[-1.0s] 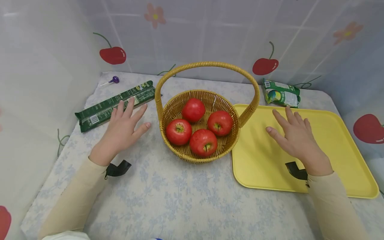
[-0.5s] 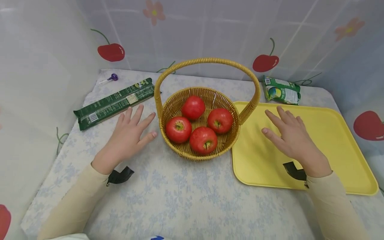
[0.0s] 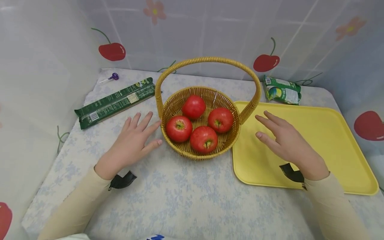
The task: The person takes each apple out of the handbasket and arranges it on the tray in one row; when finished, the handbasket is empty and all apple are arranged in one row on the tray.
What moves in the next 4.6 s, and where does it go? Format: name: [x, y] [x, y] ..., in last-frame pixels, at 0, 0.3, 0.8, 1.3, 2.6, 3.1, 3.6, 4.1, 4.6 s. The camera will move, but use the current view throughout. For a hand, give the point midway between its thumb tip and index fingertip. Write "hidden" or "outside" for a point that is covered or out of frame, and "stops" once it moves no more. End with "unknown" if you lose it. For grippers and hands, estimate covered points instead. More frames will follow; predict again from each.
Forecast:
right hand: [257, 127] [251, 128] [240, 132] [222, 135] [209, 144] [205, 143] [203, 144] stops

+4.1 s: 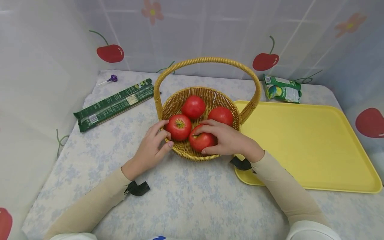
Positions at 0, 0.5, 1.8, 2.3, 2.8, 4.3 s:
red apple: [203, 139] [203, 139] [233, 133] [251, 138] [263, 133] [252, 115]
right hand: [200, 144] [201, 144] [233, 139] [251, 145] [263, 137] [253, 112]

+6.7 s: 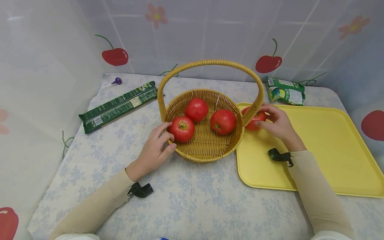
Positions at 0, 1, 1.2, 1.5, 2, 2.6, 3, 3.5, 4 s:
red apple: [223, 122] [223, 122] [223, 122] [223, 122] [223, 122] [223, 122] [221, 123] [218, 124] [216, 125]
right hand: [257, 116] [277, 111] [277, 113] [270, 118] [235, 130] [217, 132] [217, 132] [217, 130] [214, 132]

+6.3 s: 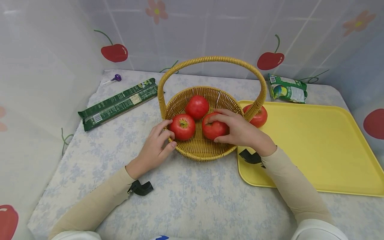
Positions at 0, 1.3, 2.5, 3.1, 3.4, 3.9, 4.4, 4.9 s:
red apple: [215, 126] [242, 134] [284, 121] [285, 117] [282, 117] stops
right hand: [213, 132] [242, 142] [285, 124] [285, 117] [281, 117] [280, 116] [280, 117] [282, 118]

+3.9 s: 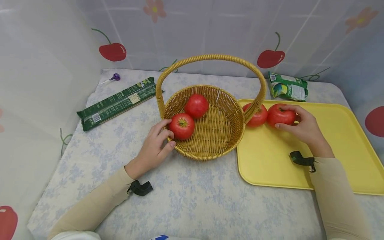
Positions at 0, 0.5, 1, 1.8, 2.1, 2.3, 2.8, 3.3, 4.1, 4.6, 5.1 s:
right hand: [280, 115] [281, 115] [282, 117] [282, 118] [283, 118] [283, 117] [283, 117] [289, 114] [275, 123] [229, 130] [194, 130]

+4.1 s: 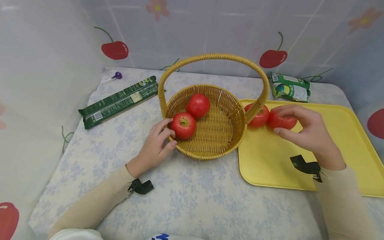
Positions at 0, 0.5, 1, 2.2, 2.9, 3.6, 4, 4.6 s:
red apple: [183, 125] [183, 125] [183, 125] [182, 127] [184, 129] [187, 135] stops
right hand: [277, 124] [231, 130] [196, 130] [186, 133] [188, 132] [187, 139] stops

